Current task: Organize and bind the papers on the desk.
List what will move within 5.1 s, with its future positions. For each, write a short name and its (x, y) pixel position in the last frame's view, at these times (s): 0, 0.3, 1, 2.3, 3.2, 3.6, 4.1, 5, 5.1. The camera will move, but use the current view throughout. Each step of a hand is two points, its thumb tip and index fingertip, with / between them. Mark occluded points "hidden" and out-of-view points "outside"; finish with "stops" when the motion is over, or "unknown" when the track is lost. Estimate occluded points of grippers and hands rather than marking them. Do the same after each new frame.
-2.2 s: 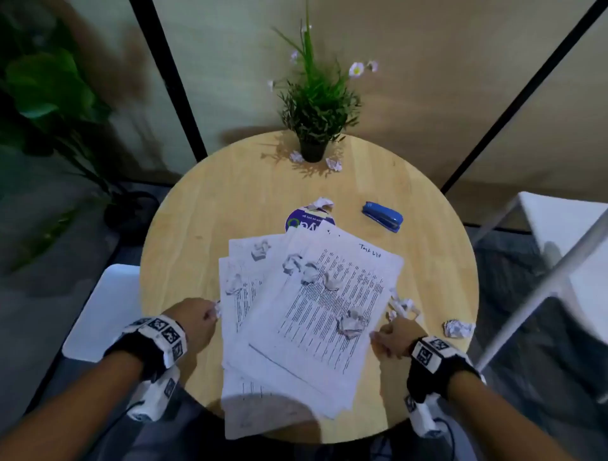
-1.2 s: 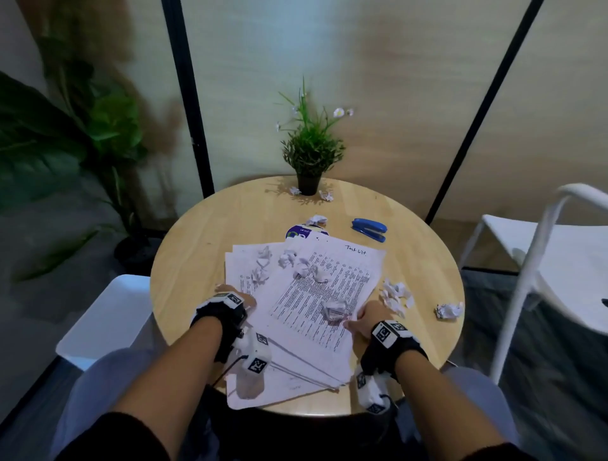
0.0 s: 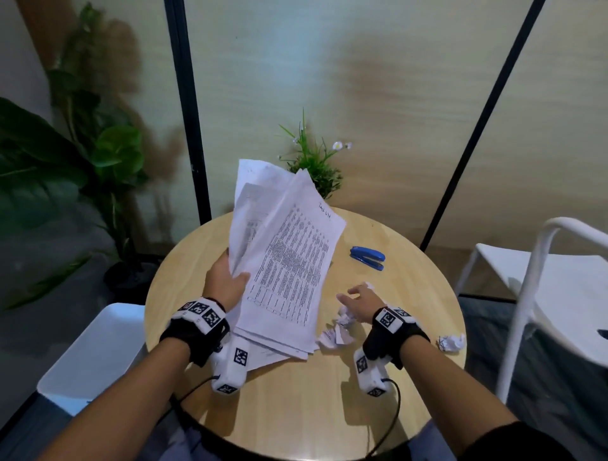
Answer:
stack of printed papers: (283, 261) (284, 229) (307, 217) (306, 263) (303, 280) (307, 276) (305, 283) (303, 287) (297, 288)
left hand: (246, 271)/(238, 251) (246, 253)/(235, 243) (265, 243)/(242, 220) (251, 242)/(242, 227) (254, 270)/(246, 256) (259, 281)/(246, 265) (262, 230)/(248, 210) (258, 232)/(255, 217) (252, 231)/(251, 218)
right hand: (337, 293)/(349, 291) (319, 251)/(335, 243) (325, 254)/(338, 240) (342, 255)/(347, 249) (344, 274)/(342, 273) (337, 280)/(338, 277) (361, 220)/(404, 172) (341, 246)/(340, 224) (368, 246)/(373, 245)

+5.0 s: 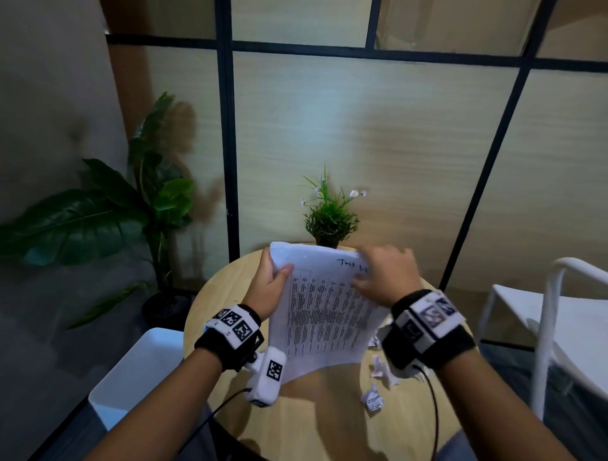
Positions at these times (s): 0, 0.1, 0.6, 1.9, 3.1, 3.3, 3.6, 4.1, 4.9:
stack of printed papers: (325, 309) (320, 309) (328, 282) (316, 287) (316, 286) (315, 292) (306, 302) (297, 307) (309, 318)
blue stapler: (392, 297) (392, 297) hidden (376, 286) (394, 203) (378, 176) (326, 223) (279, 219) (239, 225)
left hand: (289, 261)/(288, 249) (285, 260)/(285, 250) (283, 257)/(280, 249) (287, 244)/(288, 238) (283, 248)/(286, 239) (280, 252)/(283, 242) (278, 256)/(280, 245) (287, 248)/(284, 236) (275, 270)/(273, 265)
right hand: (356, 273)/(355, 256) (378, 274)/(382, 273) (360, 262)/(372, 250) (380, 292)/(384, 283) (383, 186)/(387, 199) (361, 162)/(360, 170) (305, 221)/(312, 217) (257, 221)/(277, 220) (242, 240)/(248, 232)

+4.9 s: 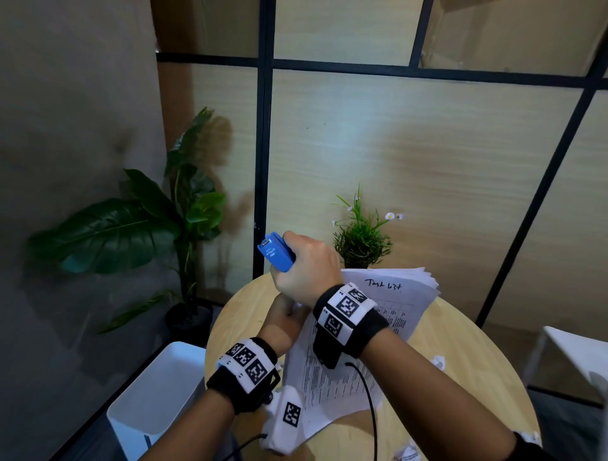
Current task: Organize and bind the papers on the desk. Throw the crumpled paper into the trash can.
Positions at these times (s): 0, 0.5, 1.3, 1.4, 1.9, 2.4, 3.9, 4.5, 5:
stack of printed papers: (347, 359) (349, 358) (341, 342) (341, 339) (338, 317) (346, 322) (418, 307) (411, 308) (410, 306)
blue stapler: (277, 252) (277, 259) (484, 296) (480, 334) (468, 373) (484, 390) stops
left hand: (310, 300)/(310, 295) (303, 281)/(307, 280) (305, 262)/(313, 270) (302, 262)/(314, 266) (305, 254)/(308, 254) (303, 237)/(312, 244) (386, 317)/(386, 300) (386, 323)/(382, 311) (372, 308)/(375, 311)
right hand: (278, 267)/(286, 259) (279, 271)/(286, 256) (481, 272)/(479, 287) (464, 314)/(480, 327) (451, 374)/(476, 367) (365, 353)/(369, 339) (441, 318)/(444, 315) (439, 320)/(441, 318) (417, 309)/(420, 299)

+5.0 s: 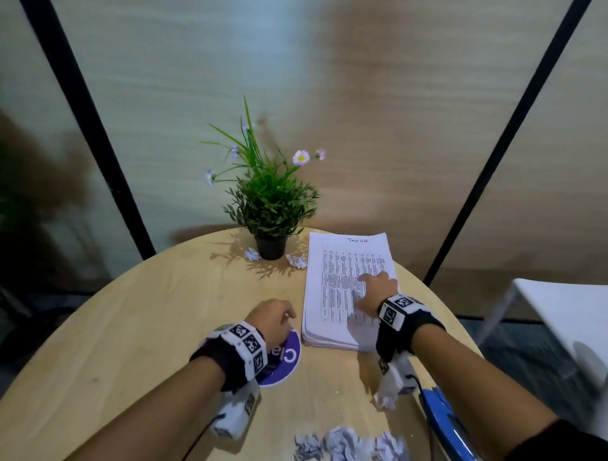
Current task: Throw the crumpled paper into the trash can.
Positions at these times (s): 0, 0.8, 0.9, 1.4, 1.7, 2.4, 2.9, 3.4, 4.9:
small crumpled paper ball: (251, 255) (251, 255) (251, 255) (251, 255) (251, 259) (250, 268) hidden hidden hidden
small crumpled paper ball: (297, 260) (294, 263) (292, 262) (279, 266) (248, 262) (245, 293) (236, 283) (245, 326) hidden
crumpled paper scrap: (276, 312) (277, 311) (272, 302) (245, 268) (230, 287) (190, 322) (132, 382) (115, 427) hidden
left hand: (285, 317)/(293, 315) (272, 321)/(282, 306) (271, 309)/(272, 303) (243, 272)/(251, 266) (225, 288)/(235, 286) (185, 323)/(196, 329) (150, 409)/(138, 388) outside/(124, 431) outside
right hand: (356, 297)/(361, 277) (298, 271)/(293, 254) (296, 269)/(292, 254) (280, 270)/(286, 270) (247, 269)/(254, 259) (243, 287)/(260, 293) (247, 282)/(243, 282) (251, 322)/(258, 326) outside

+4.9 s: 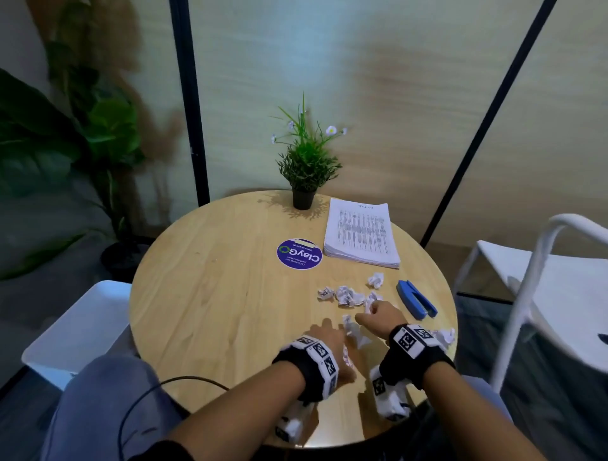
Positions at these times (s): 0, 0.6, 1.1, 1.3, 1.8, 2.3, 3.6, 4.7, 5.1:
crumpled paper scrap: hidden (197, 251) (62, 298) (61, 318) (62, 322) (79, 325) hidden hidden hidden
crumpled paper wad: (372, 301) (372, 301) (372, 301) (372, 301) (372, 301) (372, 301) (372, 301) (394, 296) (456, 294)
twisted paper scrap: (355, 331) (327, 323) (156, 270) (107, 276) (93, 281) hidden hidden hidden hidden
left hand: (357, 376)/(343, 341) (202, 259)/(192, 256) (80, 301)/(61, 309) (82, 322)/(65, 326) (60, 333)/(72, 314) (67, 317)/(71, 298) (311, 298)/(312, 278) (340, 298)/(338, 297) (354, 294)/(338, 287)
right hand: (359, 315)/(375, 318) (325, 316)/(336, 323) (155, 268)/(163, 277) (110, 278)/(125, 277) (82, 295)/(98, 280) (87, 288)/(90, 281) (373, 328)/(386, 293) (387, 310)/(384, 305) (433, 299)/(443, 303)

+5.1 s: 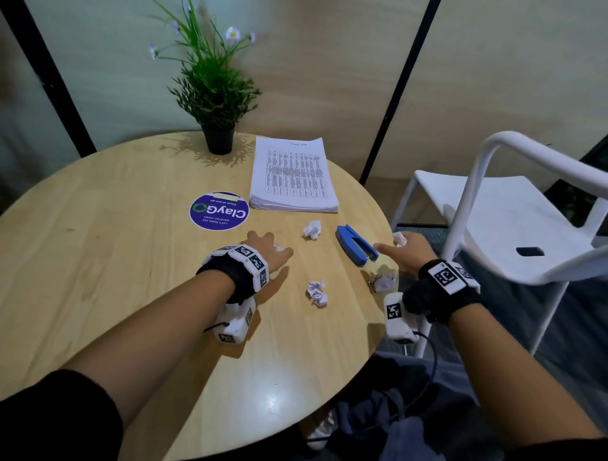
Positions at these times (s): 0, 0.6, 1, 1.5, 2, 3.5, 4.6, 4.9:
printed crumpled paper ball: (383, 281) (372, 287) (342, 286) (159, 288) outside hidden hidden hidden
large crumpled paper ball: (279, 249) (311, 272) (301, 269) (28, 245) outside outside hidden hidden
crumpled paper wad: (399, 240) (377, 268) (353, 264) (175, 257) outside hidden hidden hidden
crumpled paper ball: (316, 293) (320, 296) (213, 290) (10, 278) outside hidden hidden hidden
left hand: (288, 252)/(270, 245) (339, 295)/(301, 268) (303, 280)/(292, 279) (62, 263)/(36, 263) outside outside outside outside
right hand: (375, 244)/(385, 247) (359, 281)/(373, 269) (336, 281)/(348, 275) (150, 279)/(173, 268) outside outside (2, 260)/outside (182, 226)/(173, 215)

